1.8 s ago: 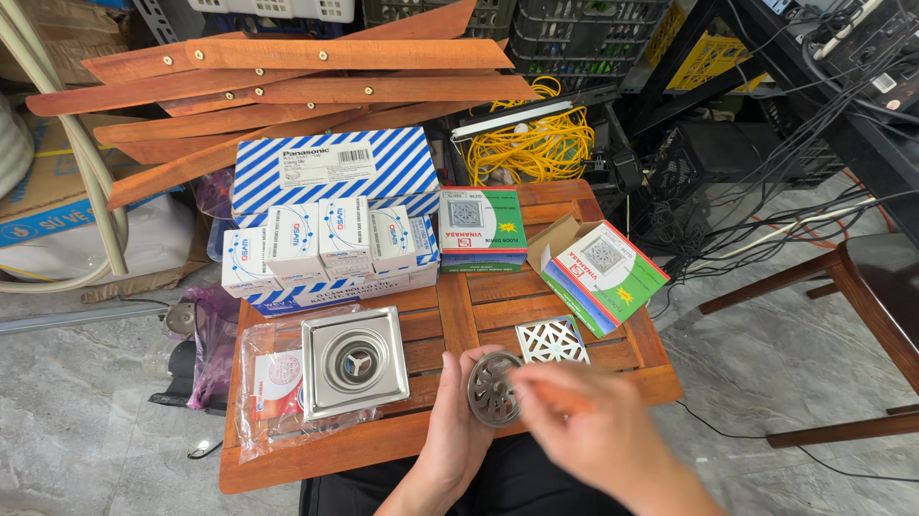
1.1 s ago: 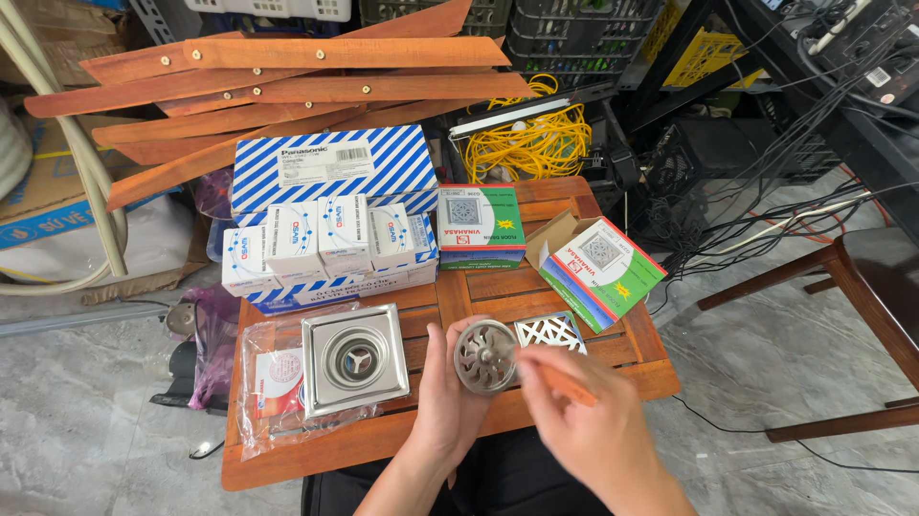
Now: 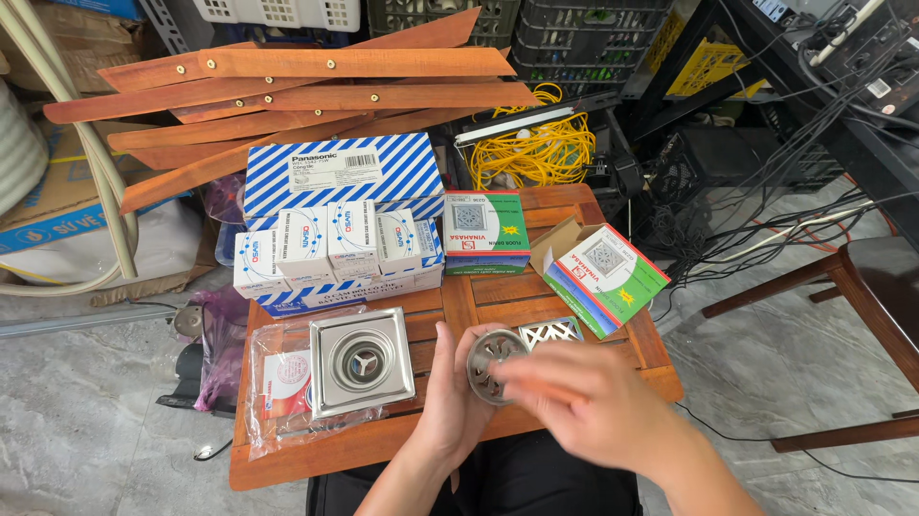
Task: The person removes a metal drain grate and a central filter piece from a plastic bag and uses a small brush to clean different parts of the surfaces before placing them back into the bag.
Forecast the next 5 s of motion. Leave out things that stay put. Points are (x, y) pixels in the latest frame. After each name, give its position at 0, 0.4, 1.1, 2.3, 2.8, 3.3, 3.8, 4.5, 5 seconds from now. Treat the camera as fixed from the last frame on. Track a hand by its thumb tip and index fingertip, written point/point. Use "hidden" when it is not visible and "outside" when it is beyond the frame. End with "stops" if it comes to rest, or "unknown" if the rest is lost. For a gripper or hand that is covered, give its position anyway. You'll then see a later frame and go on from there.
round metal drain filter: (497, 365) (488, 360) (488, 360) (493, 379) (496, 383) (493, 378) (492, 380) (485, 372) (493, 386)
small orange-handled brush: (537, 384) (543, 401) (559, 401) (590, 372) (581, 373) (555, 416) (572, 394) (576, 394) (570, 382)
left hand: (437, 323)/(505, 332) (431, 320)/(496, 329) (439, 319)/(495, 327) (461, 335)/(519, 331) (456, 336)/(529, 341) (448, 334)/(514, 332) (449, 335)/(512, 333) (432, 332)/(496, 327) (452, 337)/(520, 336)
right hand: (514, 379)/(499, 359) (524, 412)/(507, 402) (539, 414)/(527, 404) (571, 363)/(555, 357) (562, 367)/(544, 365) (530, 408)/(517, 401) (554, 386)/(543, 383) (554, 400)/(541, 394) (544, 385)/(531, 369)

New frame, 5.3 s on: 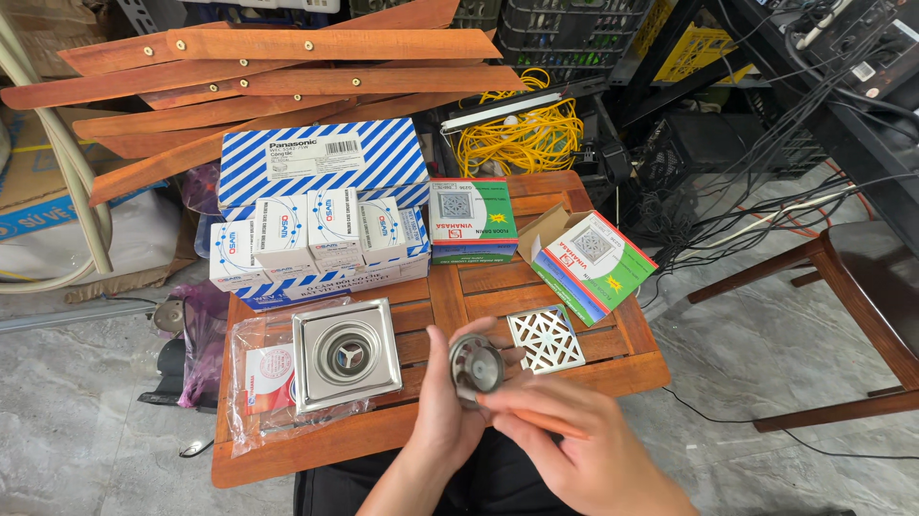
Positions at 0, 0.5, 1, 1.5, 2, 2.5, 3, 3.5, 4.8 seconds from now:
round metal drain filter: (477, 368) (473, 368) (469, 370) (470, 370) (462, 366) (480, 376) (476, 372) (471, 320) (470, 299)
small orange-handled brush: (526, 414) (536, 392) (543, 375) (535, 380) (512, 415) (522, 403) (538, 395) (529, 343) (574, 308)
left hand: (427, 327)/(490, 321) (427, 324)/(492, 319) (427, 322)/(493, 317) (424, 321)/(496, 322) (415, 323)/(483, 322) (443, 326)/(513, 335) (431, 320)/(507, 326) (420, 267)/(499, 267) (418, 243)/(507, 252)
right hand: (503, 416)/(486, 406) (511, 402)/(498, 393) (518, 380)/(502, 365) (507, 395)/(491, 377) (489, 421)/(473, 410) (499, 403)/(484, 390) (514, 397)/(502, 389) (510, 334)/(503, 337) (541, 304)/(524, 301)

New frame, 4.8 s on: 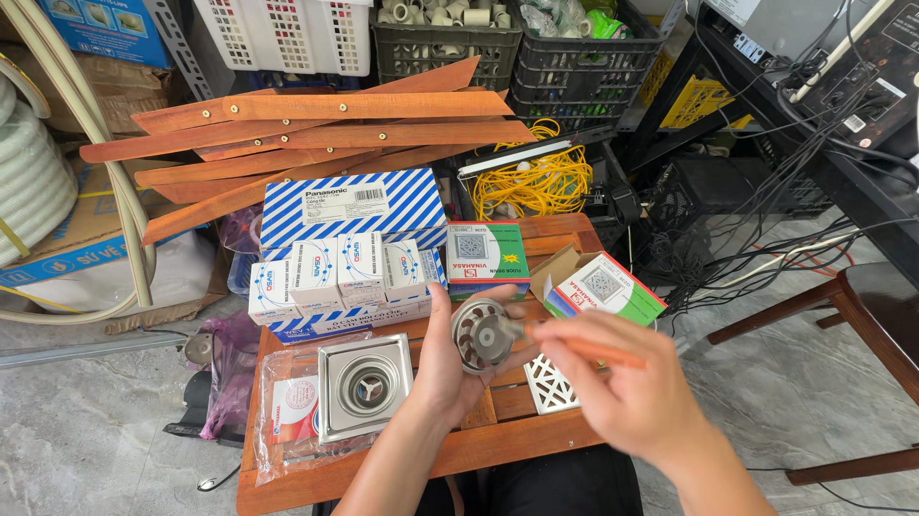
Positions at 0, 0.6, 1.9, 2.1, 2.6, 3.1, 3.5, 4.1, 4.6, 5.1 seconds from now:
round metal drain filter: (482, 335) (489, 343) (512, 353) (497, 351) (509, 352) (507, 348) (518, 352) (559, 366) (581, 369) (574, 361)
small orange-handled brush: (577, 345) (573, 353) (556, 342) (577, 358) (567, 362) (563, 368) (578, 353) (680, 359) (702, 374) (639, 375)
left hand: (435, 283)/(518, 292) (442, 288)/(519, 301) (461, 305)/(509, 328) (444, 304)/(511, 322) (450, 306)/(522, 323) (447, 309)/(504, 322) (444, 300)/(521, 313) (558, 376)/(544, 338) (607, 415)/(577, 337) (350, 387)/(318, 400)
right hand: (547, 341)/(531, 338) (545, 347)/(531, 348) (539, 346)/(526, 341) (554, 355)/(536, 371) (545, 356)/(532, 357) (535, 369)/(522, 352) (554, 353)/(543, 349) (663, 354)/(642, 345) (688, 368)/(670, 358) (619, 374)/(605, 358)

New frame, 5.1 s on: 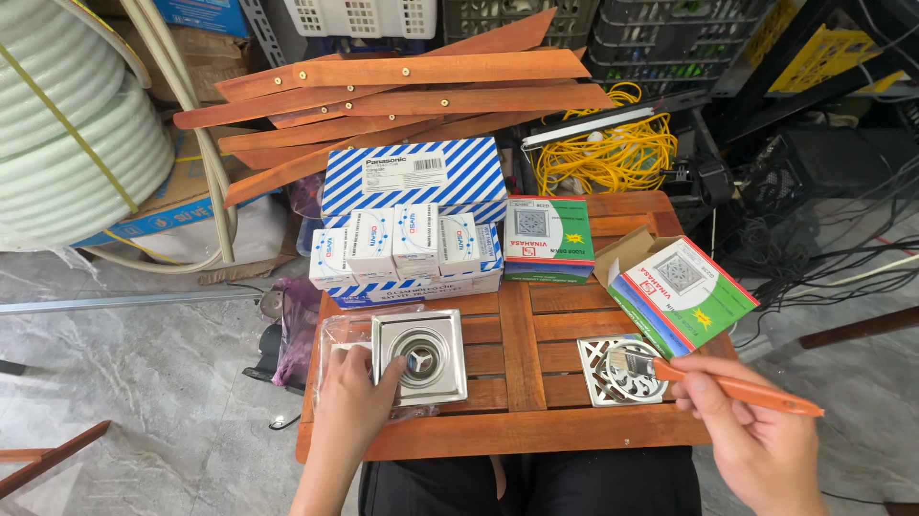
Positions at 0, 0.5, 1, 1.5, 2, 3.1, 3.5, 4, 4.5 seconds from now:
small orange-handled brush: (721, 384) (710, 387) (598, 349) (600, 350) (614, 350) (578, 370) (596, 374) (581, 390) (564, 417)
square steel drain body: (419, 358) (504, 354) (573, 354) (558, 346) (540, 335) (545, 336) (547, 336) (538, 338) (530, 332)
left hand: (402, 359)/(372, 368) (473, 349)/(471, 344) (506, 345)/(552, 342) (492, 340)/(537, 326) (484, 332)/(496, 305) (492, 335)/(533, 328) (490, 330)/(532, 374) (479, 334)/(527, 337) (475, 326)/(516, 318)
right hand: (696, 381)/(679, 360) (681, 373)/(662, 364) (576, 350)/(556, 336) (573, 349)/(551, 348) (584, 346)/(571, 337) (560, 363)/(545, 356) (565, 368)/(551, 362) (559, 381)/(541, 381) (541, 416)/(532, 406)

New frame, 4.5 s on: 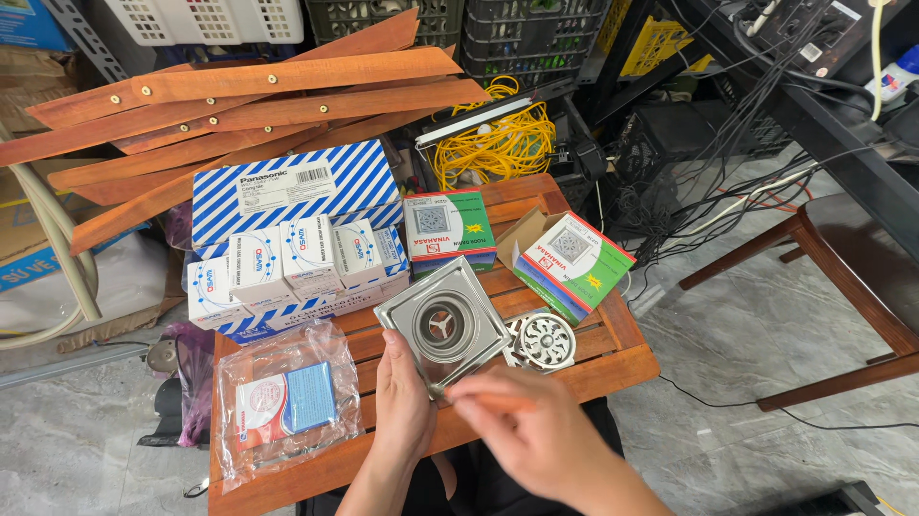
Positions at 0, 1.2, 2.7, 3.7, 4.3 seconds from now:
small orange-handled brush: (485, 400) (484, 434) (502, 367) (511, 340) (506, 342)
square steel drain body: (442, 325) (435, 333) (464, 344) (473, 351) (476, 358)
left hand: (390, 331)/(432, 315) (372, 336)/(417, 328) (407, 344)/(458, 322) (421, 350)/(455, 317) (426, 365)/(461, 379)
right hand: (464, 404)/(455, 397) (469, 434)/(459, 416) (482, 369)/(476, 363) (501, 340)/(498, 333) (485, 351)/(472, 341)

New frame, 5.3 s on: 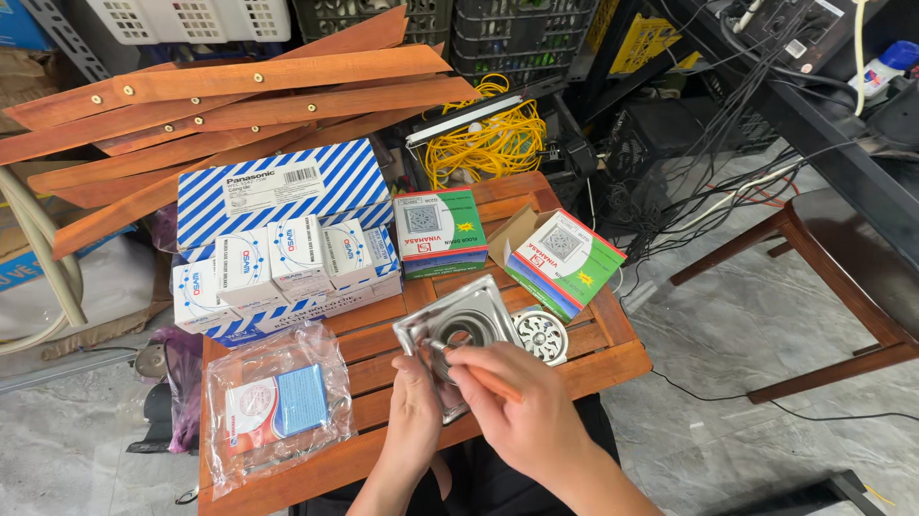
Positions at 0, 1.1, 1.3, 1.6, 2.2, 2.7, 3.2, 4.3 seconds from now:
small orange-handled brush: (474, 371) (520, 367) (488, 408) (516, 391) (493, 412) (481, 358) (495, 385) (488, 384)
square steel drain body: (459, 345) (454, 344) (437, 337) (432, 335) (431, 336) (468, 366) (458, 361) (460, 361)
left hand: (404, 354)/(456, 328) (395, 344)/(429, 319) (375, 344)/(429, 328) (370, 344)/(413, 324) (362, 348)/(417, 322) (398, 352)/(460, 342) (394, 346)/(423, 333) (396, 350)/(449, 320)
right hand: (466, 367)/(457, 354) (503, 355)/(497, 339) (461, 409)/(451, 398) (509, 379)/(498, 357) (473, 414)/(463, 406) (472, 376)/(446, 359) (481, 378)/(459, 367) (472, 385)/(455, 369)

